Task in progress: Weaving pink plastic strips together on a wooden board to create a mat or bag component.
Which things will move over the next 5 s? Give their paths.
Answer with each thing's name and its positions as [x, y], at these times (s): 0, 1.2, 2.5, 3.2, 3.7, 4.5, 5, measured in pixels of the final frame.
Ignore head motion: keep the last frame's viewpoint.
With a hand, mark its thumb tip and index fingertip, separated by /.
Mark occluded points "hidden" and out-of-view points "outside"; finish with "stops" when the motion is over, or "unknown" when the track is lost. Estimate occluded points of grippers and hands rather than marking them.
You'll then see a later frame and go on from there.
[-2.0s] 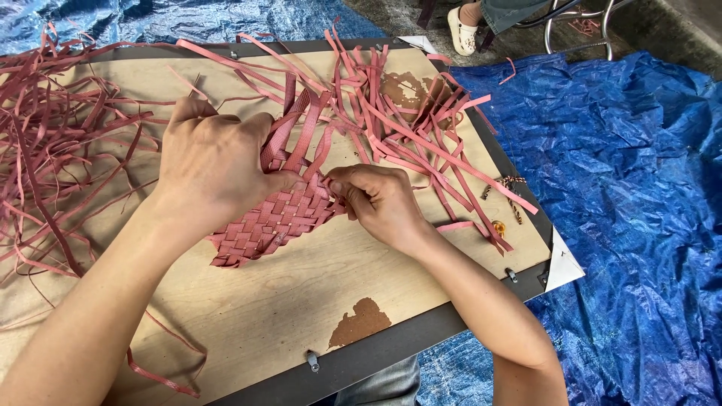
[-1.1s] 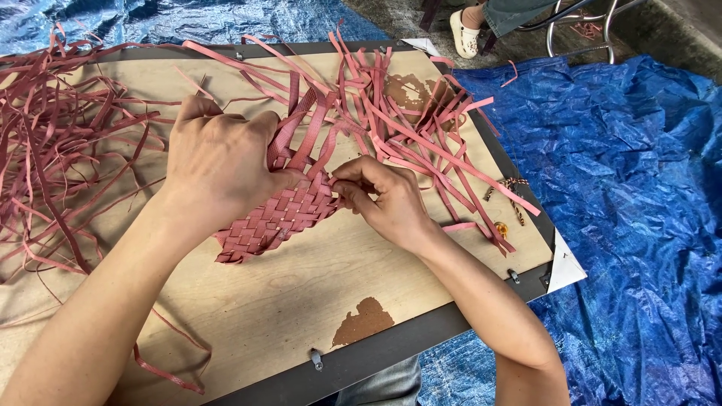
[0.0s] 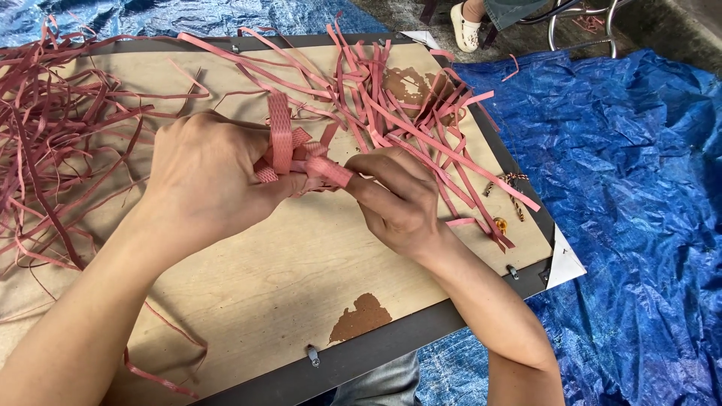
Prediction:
pink woven mat piece: [288, 165] [286, 199] [285, 200] [292, 205] [286, 204] [323, 181] [287, 104]
left hand: [309, 175]/[307, 149] [305, 167]/[283, 171] [307, 166]/[296, 159] [316, 177]/[253, 182] [312, 171]/[242, 172] [328, 156]/[302, 175] [342, 174]/[347, 158]
right hand: [358, 168]/[340, 173] [344, 170]/[350, 158] [335, 191]/[334, 178] [331, 186]/[347, 178] [332, 184]/[330, 180] [364, 164]/[355, 157] [384, 137]/[373, 130]

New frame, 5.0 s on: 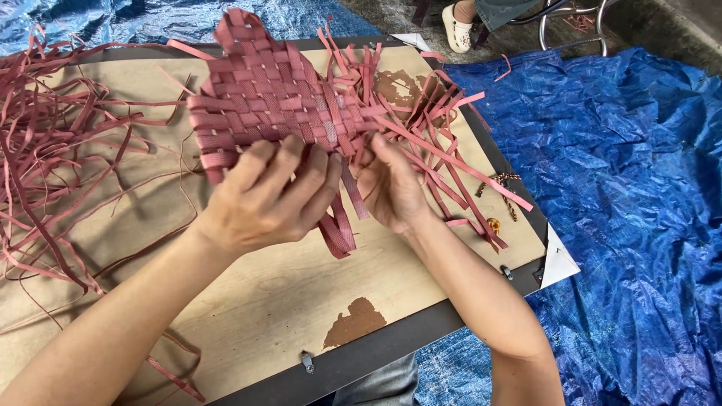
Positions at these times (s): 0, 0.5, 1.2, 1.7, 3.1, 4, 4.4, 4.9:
pink woven mat piece: [274, 107] [294, 137] [279, 185] [318, 165] [308, 187] [314, 191] [311, 198] [308, 203]
left hand: [329, 176]/[334, 159] [345, 261]/[370, 189] [284, 159]/[267, 153] [291, 146]/[254, 98] [274, 157]/[285, 138] [288, 172]/[299, 136] [292, 175]/[307, 147] [283, 179]/[303, 157]
right hand: [372, 138]/[361, 131] [350, 155]/[357, 155] [434, 100]/[424, 96] [354, 152]/[364, 136] [344, 163]/[347, 146] [343, 160]/[352, 136] [338, 166]/[345, 139] [334, 173]/[337, 155]

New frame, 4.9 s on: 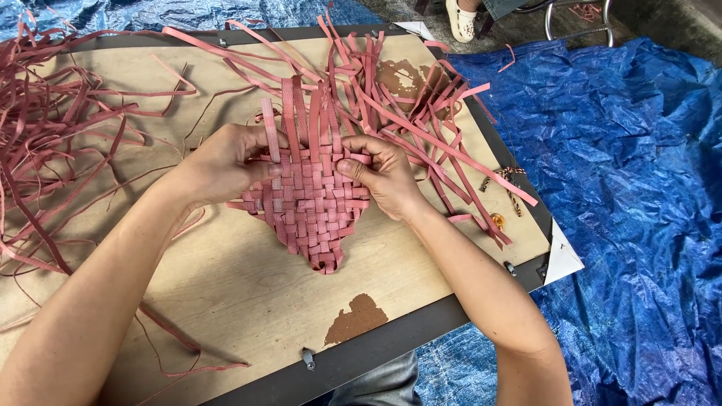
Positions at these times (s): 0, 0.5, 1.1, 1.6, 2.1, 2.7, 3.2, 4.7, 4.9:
pink woven mat piece: [307, 197] [309, 205] [302, 224] [300, 224] [303, 225] stops
left hand: [282, 172]/[302, 150] [294, 182]/[308, 157] [287, 198]/[283, 193] [280, 201]/[275, 155] [286, 247]/[283, 186] [286, 247]/[285, 183] [287, 248]/[309, 178] stops
right hand: [335, 166]/[337, 148] [333, 169]/[333, 157] [324, 191]/[334, 175] [324, 213]/[322, 176] [323, 214]/[320, 181] [322, 214]/[317, 170] [320, 217]/[319, 162] [320, 191]/[324, 175] [321, 187]/[319, 166]

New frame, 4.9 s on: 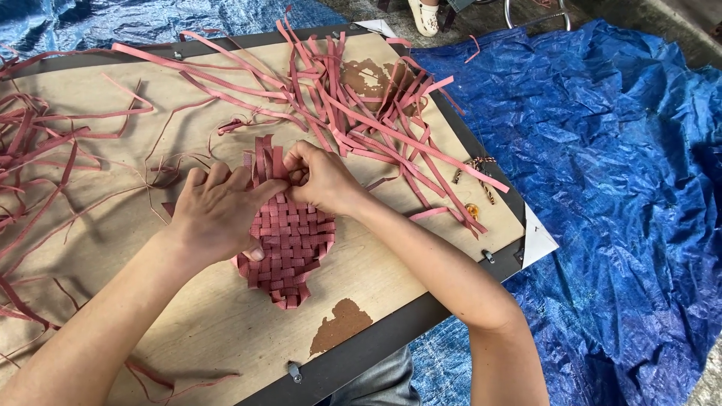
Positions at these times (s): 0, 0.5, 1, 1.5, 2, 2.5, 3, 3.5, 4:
left hand: [261, 260]/[279, 187] [261, 258]/[279, 185] [260, 253]/[272, 198] [266, 260]/[265, 202] [263, 267]/[273, 182] [262, 265]/[269, 181] [262, 265]/[274, 191] stops
right hand: [291, 193]/[287, 172] [296, 191]/[277, 166] [292, 187]/[278, 174] [291, 193]/[283, 174] [289, 193]/[290, 182] [283, 199]/[288, 184] [286, 189]/[288, 167] [313, 212]/[296, 176] [308, 214]/[298, 193]

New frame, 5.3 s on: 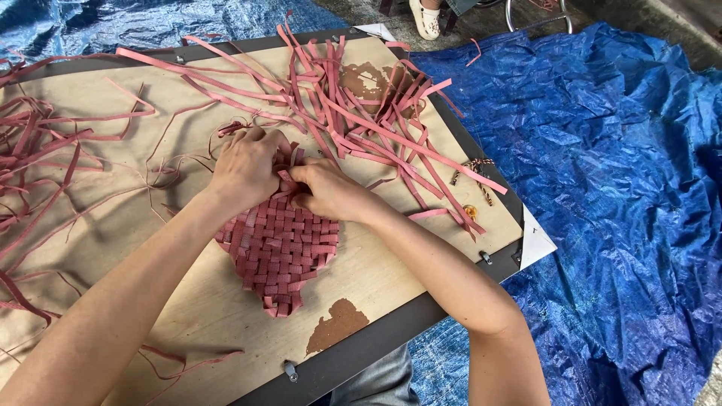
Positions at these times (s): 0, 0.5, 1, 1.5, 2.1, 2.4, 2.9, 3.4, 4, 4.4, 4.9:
left hand: [279, 179]/[287, 151] [285, 168]/[291, 156] [270, 177]/[284, 172] [265, 177]/[277, 179] [272, 187]/[274, 185] [264, 182]/[277, 177] [269, 189]/[273, 180] [263, 196]/[276, 187] [270, 197]/[274, 191] [272, 198]/[274, 189] [270, 203]/[269, 191]
right hand: [296, 206]/[299, 198] [296, 210]/[295, 201] [296, 208]/[296, 196] [294, 196]/[292, 192] [301, 186]/[299, 187] [298, 187]/[289, 187] [288, 199]/[295, 179] [298, 204]/[295, 186] [300, 206]/[299, 194] [309, 206]/[297, 196] [309, 197]/[293, 193]

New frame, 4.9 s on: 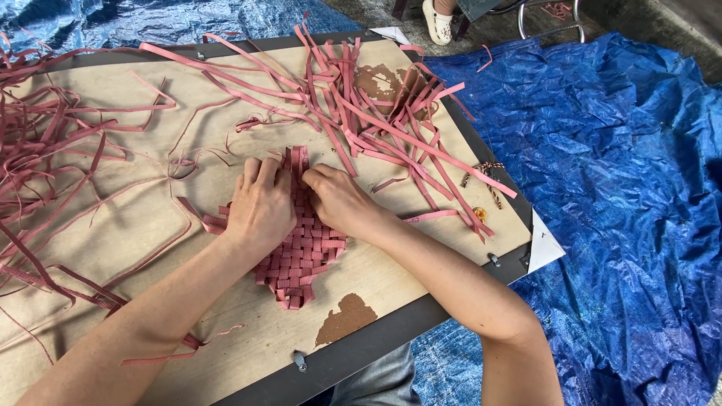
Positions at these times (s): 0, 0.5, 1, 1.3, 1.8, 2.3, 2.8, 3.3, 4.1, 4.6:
left hand: [283, 199]/[283, 187] [279, 199]/[282, 184] [278, 203]/[288, 183] [280, 200]/[284, 184] [280, 194]/[282, 177] [269, 182]/[270, 164] [276, 177]/[287, 165] [272, 179]/[281, 169] [274, 181]/[271, 176] [269, 183]/[283, 174]
right hand: [322, 194]/[307, 191] [315, 184]/[305, 178] [316, 185]/[304, 182] [317, 187]/[306, 185] [306, 192]/[292, 170] [299, 191]/[288, 183] [309, 185]/[279, 175] [293, 184]/[291, 183] [291, 184]/[292, 185] [296, 208]/[292, 203]

